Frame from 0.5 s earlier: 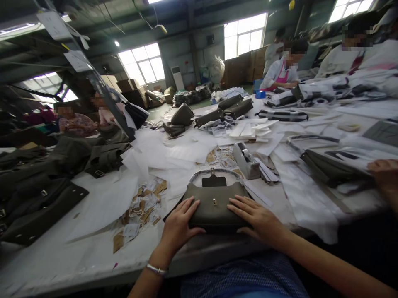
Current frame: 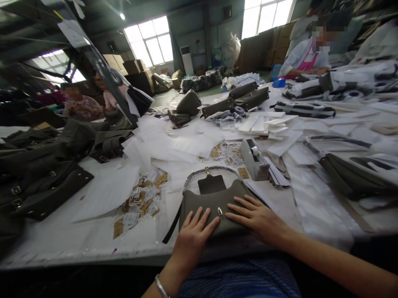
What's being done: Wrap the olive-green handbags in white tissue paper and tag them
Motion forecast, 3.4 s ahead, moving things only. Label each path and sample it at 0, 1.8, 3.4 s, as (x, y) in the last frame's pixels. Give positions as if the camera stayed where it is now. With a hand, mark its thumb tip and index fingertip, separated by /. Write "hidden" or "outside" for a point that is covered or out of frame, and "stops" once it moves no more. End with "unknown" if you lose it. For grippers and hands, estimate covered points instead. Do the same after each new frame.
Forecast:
white tissue sheet: hidden (190, 161) (213, 207)
left hand: (206, 231)/(220, 217) (226, 240)/(228, 221) unknown
right hand: (244, 223)/(225, 214) (226, 166)/(208, 161) (218, 226)/(209, 205)

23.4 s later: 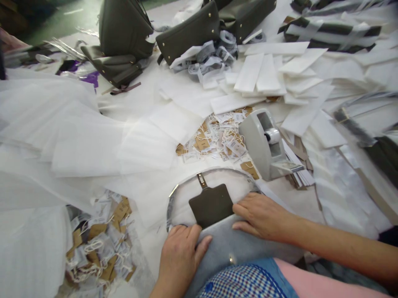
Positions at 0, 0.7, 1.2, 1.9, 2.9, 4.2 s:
olive-green handbag: (224, 244) (224, 243) (231, 250) (231, 258) (230, 256) (230, 266)
white tissue sheet: (224, 248) (224, 244) (234, 252) (231, 259) (234, 256) (222, 267)
left hand: (210, 238)/(200, 241) (215, 237)/(206, 225) (236, 289)/(232, 250) (229, 286)/(232, 256) (226, 291)/(232, 260) outside/(250, 292)
right hand: (234, 229)/(243, 222) (233, 228)/(243, 218) (232, 228)/(242, 213) (258, 262)/(241, 233) (210, 201)/(203, 187) (240, 262)/(224, 260)

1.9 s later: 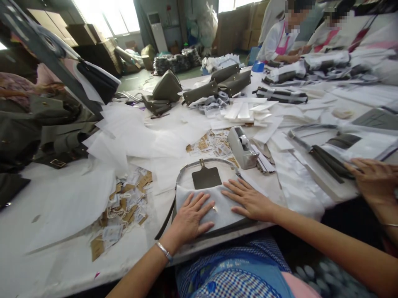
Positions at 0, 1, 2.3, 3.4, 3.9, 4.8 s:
white tissue sheet: (215, 208) (216, 203) (208, 210) (206, 207) (207, 205) (209, 202)
folded white padding strip: hidden hidden hidden hidden (267, 137) (209, 213)
left hand: (212, 225)/(215, 203) (209, 227)/(214, 204) (217, 238)/(224, 224) (208, 230)/(220, 223) unknown
right hand: (232, 211)/(222, 193) (204, 168)/(200, 163) (220, 210)/(210, 210) (234, 228)/(224, 212) (268, 132)/(271, 133) (231, 211)/(216, 208)

